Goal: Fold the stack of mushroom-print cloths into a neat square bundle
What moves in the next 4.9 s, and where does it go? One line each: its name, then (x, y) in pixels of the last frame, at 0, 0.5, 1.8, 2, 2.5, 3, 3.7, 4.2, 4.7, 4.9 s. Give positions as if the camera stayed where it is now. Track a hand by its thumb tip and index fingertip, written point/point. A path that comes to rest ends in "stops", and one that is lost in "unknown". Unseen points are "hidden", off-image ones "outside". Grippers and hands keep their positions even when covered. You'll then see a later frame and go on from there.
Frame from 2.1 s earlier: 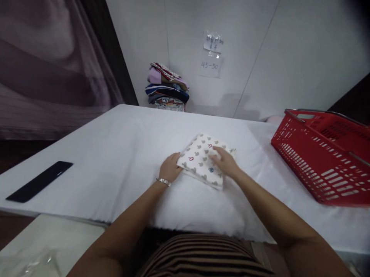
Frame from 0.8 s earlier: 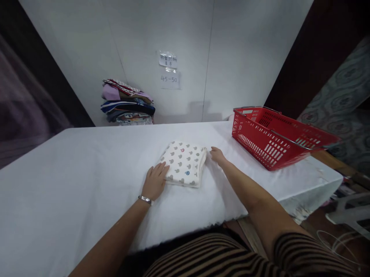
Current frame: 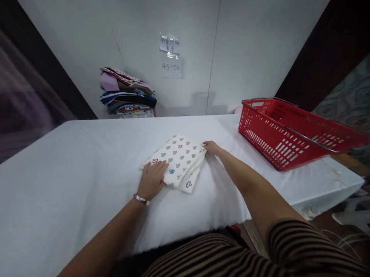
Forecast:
stack of white mushroom-print cloths: (176, 162) (177, 160) (178, 173) (177, 174) (167, 155) (167, 155) (166, 154) (165, 155) stops
left hand: (163, 177)/(170, 166) (178, 186)/(185, 174) (152, 158)/(151, 165) (154, 159)/(151, 162) (146, 151)/(143, 155) (145, 162)/(143, 171) (148, 162)/(144, 164) (147, 167)/(143, 169) unknown
right hand: (201, 148)/(201, 146) (203, 144)/(203, 148) (192, 151)/(198, 145) (192, 150)/(195, 145) (187, 139)/(190, 137) (195, 154)/(195, 152) (190, 155)/(192, 147) (188, 155)/(191, 146) (189, 162)/(193, 156) (188, 162)/(192, 160)

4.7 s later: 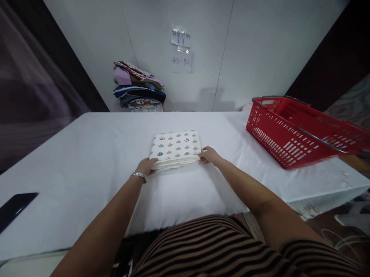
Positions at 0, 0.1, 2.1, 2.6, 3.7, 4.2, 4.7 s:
right hand: (197, 156)/(201, 151) (196, 156)/(200, 154) (194, 149)/(196, 152) (195, 154)/(198, 153) (196, 147)/(200, 148) (196, 154)/(200, 150) (198, 154)/(202, 146)

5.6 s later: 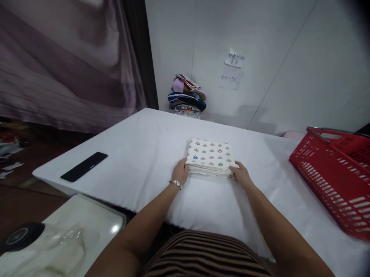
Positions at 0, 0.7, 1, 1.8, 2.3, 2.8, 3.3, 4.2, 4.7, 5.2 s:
left hand: (186, 164)/(187, 158) (186, 164)/(187, 158) (186, 167)/(187, 159) (201, 162)/(197, 153) (193, 140)/(191, 144) (196, 139)/(191, 135) (204, 159)/(202, 152) (201, 167)/(203, 165) (202, 164)/(204, 165) (210, 166)/(210, 166)
right hand: (229, 166)/(231, 162) (229, 167)/(231, 162) (229, 166)/(232, 161) (231, 168)/(233, 161) (231, 166)/(234, 161) (231, 168)/(234, 161) (231, 162)/(230, 155) (225, 171)/(221, 169) (221, 167)/(218, 168) (221, 167)/(218, 168)

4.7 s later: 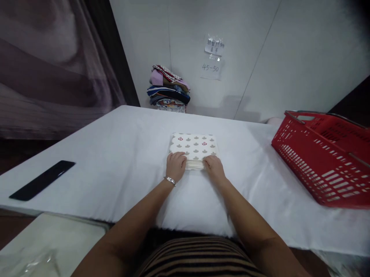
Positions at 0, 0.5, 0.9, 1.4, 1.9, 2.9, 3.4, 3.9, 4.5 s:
left hand: (185, 160)/(188, 161) (193, 161)/(194, 161) (192, 161)/(194, 161) (194, 161)/(196, 163) (195, 162)/(197, 160) (193, 163)/(194, 164) (194, 162)/(195, 165) (193, 162)/(195, 164) (189, 163)/(192, 157)

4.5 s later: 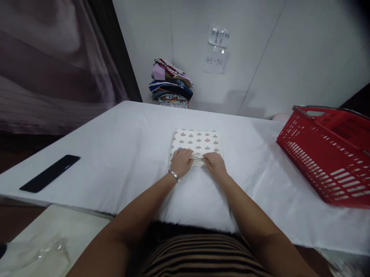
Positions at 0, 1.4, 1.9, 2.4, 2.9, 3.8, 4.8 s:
left hand: (191, 158)/(194, 153) (193, 160)/(194, 162) (193, 158)/(195, 159) (185, 158)/(191, 155) (177, 159)/(181, 154) (177, 161)/(182, 158) (187, 153)/(187, 144)
right hand: (206, 158)/(202, 157) (205, 160)/(202, 158) (203, 161)/(201, 156) (204, 161)/(202, 158) (212, 162)/(208, 158) (217, 164)/(212, 161) (209, 150)/(205, 144)

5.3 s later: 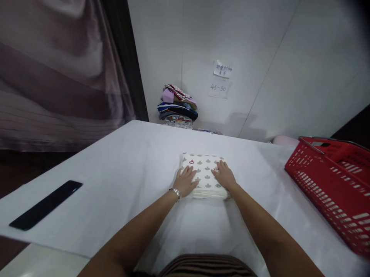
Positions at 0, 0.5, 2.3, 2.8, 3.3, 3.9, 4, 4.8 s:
stack of white mushroom-print cloths: (203, 174) (203, 174) (204, 166) stops
left hand: (198, 182)/(197, 172) (198, 166)/(193, 158) (181, 160)/(181, 164) (184, 178)/(181, 171) (183, 174)/(182, 172) stops
right hand: (213, 171)/(217, 163) (212, 171)/(216, 163) (225, 169)/(230, 165) (226, 181)/(229, 174) (219, 181)/(219, 170) (188, 175)/(186, 172) stops

